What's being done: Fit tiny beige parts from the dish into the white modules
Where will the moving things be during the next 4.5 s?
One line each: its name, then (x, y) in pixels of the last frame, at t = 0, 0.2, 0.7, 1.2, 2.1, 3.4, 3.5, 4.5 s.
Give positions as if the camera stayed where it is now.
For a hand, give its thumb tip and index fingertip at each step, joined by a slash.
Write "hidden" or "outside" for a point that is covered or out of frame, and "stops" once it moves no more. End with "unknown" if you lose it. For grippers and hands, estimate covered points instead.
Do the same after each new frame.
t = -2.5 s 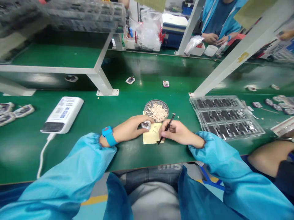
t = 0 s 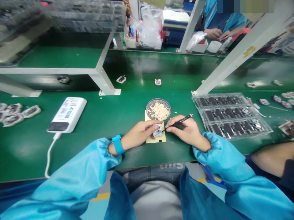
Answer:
black tweezers: (178, 122) (176, 122) (250, 81) (221, 91) (170, 107) (167, 111) stops
white module: (157, 130) (156, 130) (155, 126) (153, 126) (148, 117) (151, 116) stops
left hand: (159, 127)/(163, 124) (159, 125)/(163, 123) (159, 128)/(158, 120) (159, 125)/(158, 121) (147, 116)/(151, 111) (153, 122)/(153, 109) (153, 122)/(153, 109) (155, 122)/(154, 111)
right hand: (167, 130)/(169, 126) (169, 127)/(172, 124) (234, 89)/(227, 90) (236, 99)/(241, 99) (158, 112)/(159, 110) (156, 115)/(160, 120) (156, 115)/(160, 119) (154, 119)/(158, 114)

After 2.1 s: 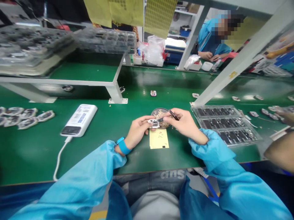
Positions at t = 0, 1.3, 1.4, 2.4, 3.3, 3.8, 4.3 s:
black tweezers: (174, 115) (170, 119) (171, 119) (170, 119) (179, 121) (176, 123) (177, 120)
white module: (154, 123) (157, 121) (157, 121) (159, 122) (159, 124) stops
small dark circuit board: (161, 120) (157, 123) (157, 123) (158, 124) stops
left hand: (154, 123)/(156, 118) (159, 128)/(158, 116) stops
right hand: (164, 119)/(164, 117) (161, 122)/(164, 126) (161, 122)/(164, 126) (160, 125)/(163, 121) (173, 124)/(169, 121) (169, 126)/(166, 123) (181, 121)/(175, 121)

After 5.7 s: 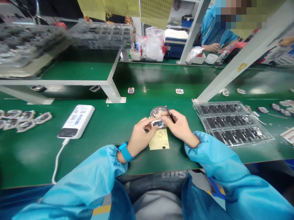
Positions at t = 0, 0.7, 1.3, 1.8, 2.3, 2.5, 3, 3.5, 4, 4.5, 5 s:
black tweezers: (170, 115) (165, 124) (173, 114) (175, 113) (179, 110) (172, 122) (170, 130) (177, 127) (180, 123) (180, 124) (178, 123)
white module: (158, 123) (157, 125) (156, 124) (151, 108) (129, 87) stops
white module with purple rim: (131, 90) (131, 90) (131, 90) (131, 90) (142, 105) (147, 111) (159, 127) (157, 129) (158, 129) stops
left hand: (157, 126)/(160, 120) (155, 127)/(160, 121) (154, 126)/(157, 120) (150, 109)/(152, 103) unknown
right hand: (161, 119)/(162, 118) (161, 127)/(158, 123) (166, 116)/(166, 116) (169, 113)/(169, 116) (174, 112)/(172, 113) (166, 130)/(167, 128) (164, 140)/(165, 137) (169, 135)/(171, 132) (169, 129)/(170, 127) (169, 129)/(170, 127) (167, 130)/(169, 127)

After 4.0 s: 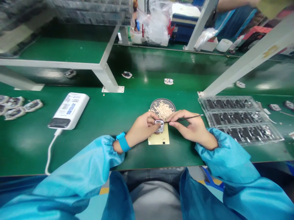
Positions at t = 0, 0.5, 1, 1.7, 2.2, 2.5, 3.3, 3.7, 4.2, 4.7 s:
black tweezers: (183, 119) (183, 120) (181, 118) (190, 114) (268, 99) (265, 112) (186, 111) (172, 114) (172, 113) (174, 113)
white module with purple rim: (159, 126) (159, 126) (159, 125) (164, 119) (165, 126) (162, 129) (157, 121) (159, 115) stops
small dark circuit board: hidden hidden hidden hidden hidden hidden (167, 116) (159, 117) stops
left hand: (162, 124)/(158, 121) (162, 123)/(159, 120) (162, 120)/(158, 120) (163, 122)/(162, 114) (166, 126)/(161, 121) (165, 124)/(162, 122) (155, 118)/(160, 112) (158, 126)/(162, 108) (161, 124)/(162, 109) (162, 123)/(163, 110)
right hand: (171, 124)/(172, 122) (170, 125)/(171, 122) (169, 126)/(170, 122) (174, 114)/(176, 112) (260, 102)/(259, 105) (256, 116)/(262, 115) (173, 117)/(173, 114) (162, 119)/(164, 123) (163, 118)/(168, 126) (161, 120)/(167, 117)

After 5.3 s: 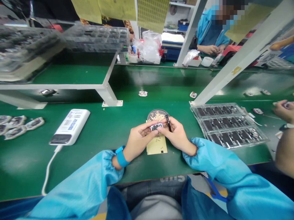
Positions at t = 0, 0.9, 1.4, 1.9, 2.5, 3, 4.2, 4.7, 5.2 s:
black tweezers: (168, 123) (166, 117) (172, 122) (165, 127) (171, 117) (178, 117) (183, 125) (180, 131) (177, 131)
white module with purple rim: (157, 126) (159, 123) (158, 123) (157, 125) (151, 96) (128, 92) stops
white module: (143, 94) (143, 94) (143, 94) (143, 94) (143, 94) (134, 94) (155, 137) stops
left hand: (159, 132)/(160, 121) (157, 126)/(157, 127) (157, 127)/(158, 124) (155, 128)/(158, 125) (149, 99)/(149, 97) (136, 95)/(131, 92) (163, 142)/(160, 131) (158, 134)/(160, 131) (158, 135)/(160, 131)
right hand: (157, 130)/(160, 123) (154, 124)/(159, 124) (162, 124)/(163, 124) (162, 129)/(159, 127) (166, 117)/(164, 117) (170, 122)/(169, 125) (175, 128)/(177, 128) (169, 135)/(169, 134) (167, 135)/(166, 134)

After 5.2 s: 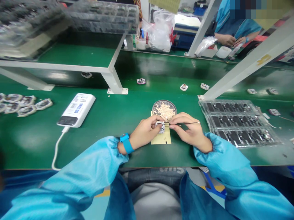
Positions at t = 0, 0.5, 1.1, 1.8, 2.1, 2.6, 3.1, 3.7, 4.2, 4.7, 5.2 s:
black tweezers: (183, 123) (184, 125) (184, 127) (194, 114) (275, 118) (274, 130) (283, 123) (191, 103) (176, 111) (173, 113) (173, 113)
white module: (160, 127) (159, 125) (157, 125) (172, 127) (182, 132) (184, 137) (183, 138) (162, 126) (152, 112) (156, 113) (158, 114)
small dark circuit board: hidden hidden hidden hidden hidden hidden (277, 129) (172, 109) (162, 117) (158, 118) (157, 119)
left hand: (162, 126)/(164, 123) (159, 129)/(163, 121) (159, 128)/(162, 119) (165, 126)/(162, 120) (168, 126)/(162, 125) (167, 125)/(162, 126) (167, 126)/(162, 127) (162, 118)/(158, 120) (158, 119)/(157, 110) (160, 123)/(159, 110) (159, 123)/(160, 112)
right hand: (172, 127)/(171, 126) (172, 130)/(173, 128) (172, 131)/(171, 129) (193, 111)/(189, 116) (257, 117)/(257, 122) (263, 134)/(270, 135) (270, 129)/(273, 129) (175, 110)/(176, 104) (165, 116)/(163, 112) (162, 118)/(163, 121) (162, 117)/(164, 121)

